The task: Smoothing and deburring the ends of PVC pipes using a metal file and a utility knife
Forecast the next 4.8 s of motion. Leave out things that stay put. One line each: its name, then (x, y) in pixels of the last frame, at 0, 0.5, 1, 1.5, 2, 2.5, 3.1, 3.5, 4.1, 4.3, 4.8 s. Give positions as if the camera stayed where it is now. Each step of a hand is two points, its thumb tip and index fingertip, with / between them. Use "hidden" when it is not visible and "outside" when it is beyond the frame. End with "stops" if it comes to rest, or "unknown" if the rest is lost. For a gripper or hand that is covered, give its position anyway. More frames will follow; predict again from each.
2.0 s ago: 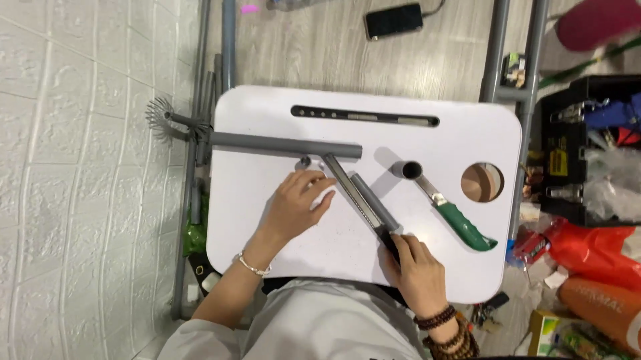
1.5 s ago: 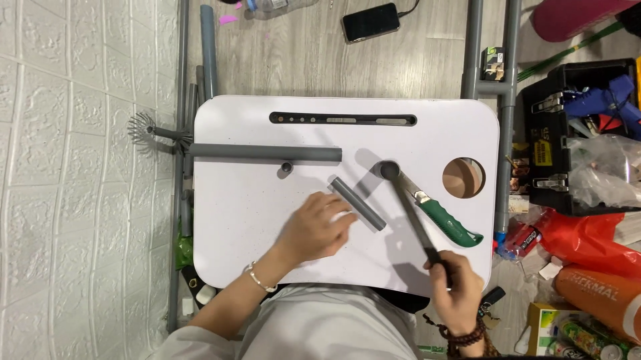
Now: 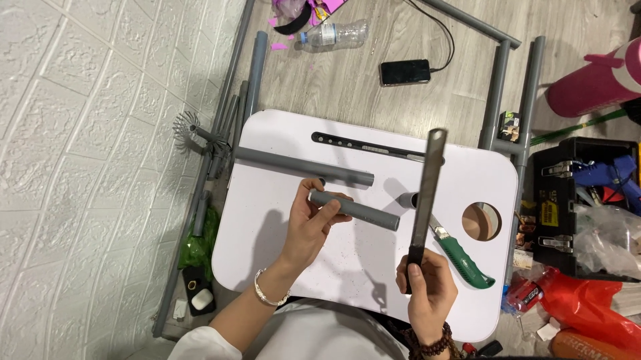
long flat metal file with black handle: (425, 210) (430, 211) (404, 196) (391, 224) (377, 226) (377, 231) stops
short narrow gray PVC pipe: (354, 210) (356, 221) (371, 242) (366, 209) (366, 208) (367, 217) stops
left hand: (336, 201)/(323, 193) (339, 213)/(339, 210) (376, 255)/(382, 229) (364, 216)/(366, 200) stops
right hand: (414, 265)/(413, 254) (402, 272)/(403, 255) (375, 249)/(389, 243) (396, 282)/(399, 256) (391, 284)/(395, 253) (395, 292)/(395, 260) (398, 299)/(398, 262) (395, 297)/(395, 263) (399, 296)/(398, 260) stops

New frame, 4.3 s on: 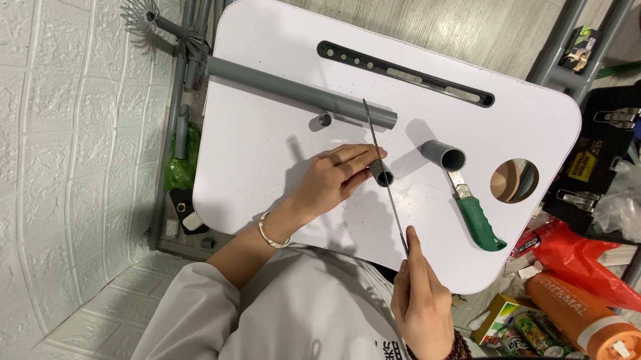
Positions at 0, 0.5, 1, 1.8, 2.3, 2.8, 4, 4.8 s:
long flat metal file with black handle: (390, 193) (390, 195) (389, 197) (388, 198) (388, 197) (389, 197) (389, 185) (429, 187)
short narrow gray PVC pipe: (381, 173) (379, 172) (379, 174) (379, 176) (378, 174) (378, 175) (379, 168) (368, 192)
left hand: (372, 167)/(379, 151) (372, 168)/(380, 152) (373, 168)/(380, 153) (372, 169)/(380, 154) (372, 169)/(380, 153) (373, 170)/(380, 154) (375, 173)/(382, 151) (376, 203)/(377, 177)
right hand: (405, 269)/(412, 232) (409, 266)/(415, 230) (406, 268)/(411, 231) (401, 269)/(408, 234) (404, 267)/(410, 232) (406, 267)/(411, 230) (397, 248)/(404, 219) (406, 259)/(413, 227)

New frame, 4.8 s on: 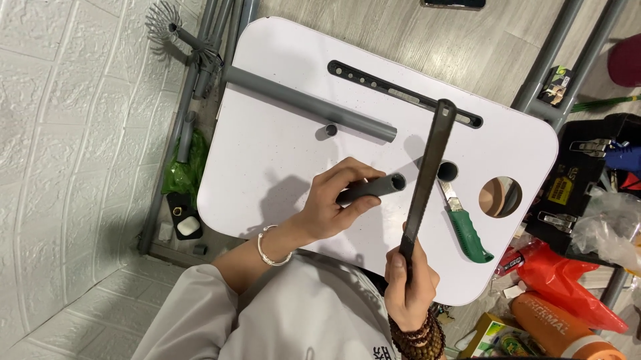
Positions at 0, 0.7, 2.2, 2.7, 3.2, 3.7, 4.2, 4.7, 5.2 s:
long flat metal file with black handle: (424, 191) (415, 192) (390, 209) (383, 209) (372, 212) (377, 209) (372, 221) (371, 217) (371, 216)
short narrow gray PVC pipe: (370, 189) (374, 193) (376, 205) (375, 205) (363, 204) (356, 197) stops
left hand: (377, 199)/(378, 177) (373, 197)/(384, 182) (366, 196)/(383, 189) (367, 195)/(382, 185) (354, 198)/(368, 186) (345, 192)/(360, 179) stops
right hand: (402, 258)/(408, 228) (404, 259)/(408, 233) (420, 255)/(430, 238) (417, 252)/(427, 237) (427, 241)/(425, 222) (426, 236)/(435, 223) (437, 235)/(432, 238) (440, 230)/(426, 230) (440, 231)/(423, 229)

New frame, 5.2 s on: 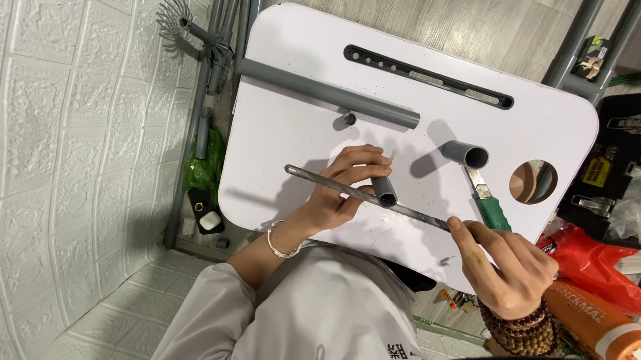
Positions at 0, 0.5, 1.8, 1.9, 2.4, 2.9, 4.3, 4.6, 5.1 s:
long flat metal file with black handle: (396, 207) (393, 207) (391, 207) (390, 207) (386, 199) (384, 195) (388, 181) stops
short narrow gray PVC pipe: (383, 189) (381, 188) (381, 190) (380, 189) (375, 185) (373, 184) (374, 171) stops
left hand: (372, 181)/(385, 172) (371, 183)/(384, 172) (371, 185)/(385, 174) (370, 186)/(385, 174) (363, 186)/(379, 171) (365, 184)/(377, 170) (372, 178)/(378, 160) (371, 178)/(378, 161) (371, 180)/(376, 167)
right hand: (472, 221)/(453, 219) (477, 222)/(449, 217) (473, 221)/(446, 215) (464, 221)/(443, 215) (450, 221)/(432, 210) (449, 220)/(431, 206) (446, 215)/(430, 193) (445, 215)/(431, 193) (452, 216)/(431, 198)

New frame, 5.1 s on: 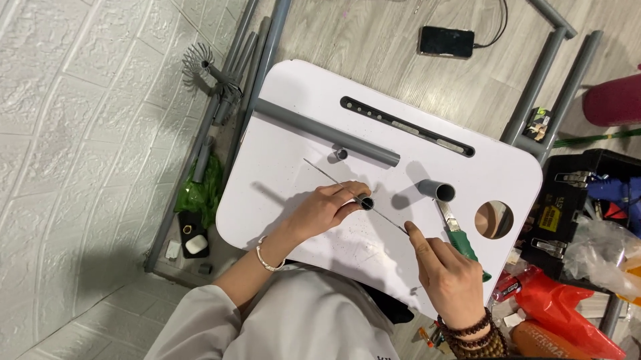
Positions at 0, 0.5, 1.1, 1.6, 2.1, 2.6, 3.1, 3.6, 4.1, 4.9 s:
long flat metal file with black handle: (375, 209) (375, 213) (377, 213) (385, 217) (393, 225) (394, 228) (392, 224) (382, 217) (382, 195) (361, 198)
right hand: (429, 239)/(411, 221) (431, 244)/(414, 222) (421, 246)/(413, 224) (426, 251)/(419, 231) (434, 261)/(428, 238) (438, 260)/(431, 240) (435, 257)/(429, 237) (427, 247)/(419, 229) (410, 240)/(409, 222) (393, 238)/(393, 220)

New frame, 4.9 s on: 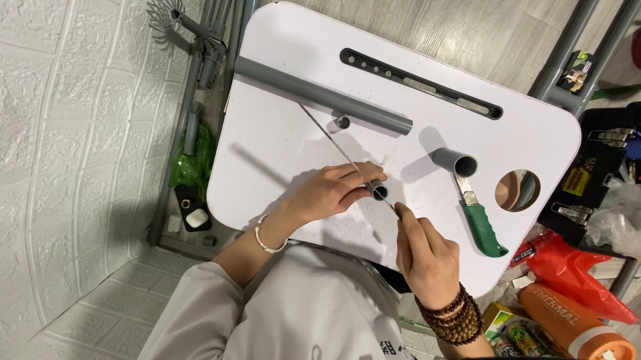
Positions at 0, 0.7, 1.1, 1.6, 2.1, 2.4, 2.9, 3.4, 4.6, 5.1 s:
long flat metal file with black handle: (365, 178) (371, 187) (376, 188) (377, 193) (380, 191) (379, 197) (377, 194) (381, 178) (382, 214) (380, 223)
short narrow gray PVC pipe: (376, 188) (367, 182) (369, 181) (369, 180) (371, 182) (370, 184) (369, 181) (368, 175) (359, 210) (356, 217)
left hand: (370, 190)/(382, 177) (362, 184)/(372, 172) (365, 186)/(380, 169) (366, 185)/(382, 165) (367, 186)/(381, 166) (364, 185)/(381, 168) (363, 184)/(381, 167) (367, 182)/(380, 160) (376, 226)/(380, 208) (370, 233)/(376, 211)
right hand: (401, 223)/(401, 204) (410, 232)/(408, 213) (406, 237)/(405, 218) (393, 244)/(397, 224) (389, 254)/(398, 228) (388, 262)/(396, 233) (379, 256)/(387, 229) (383, 242)/(389, 221) (389, 263)/(393, 244) (382, 265)/(390, 251)

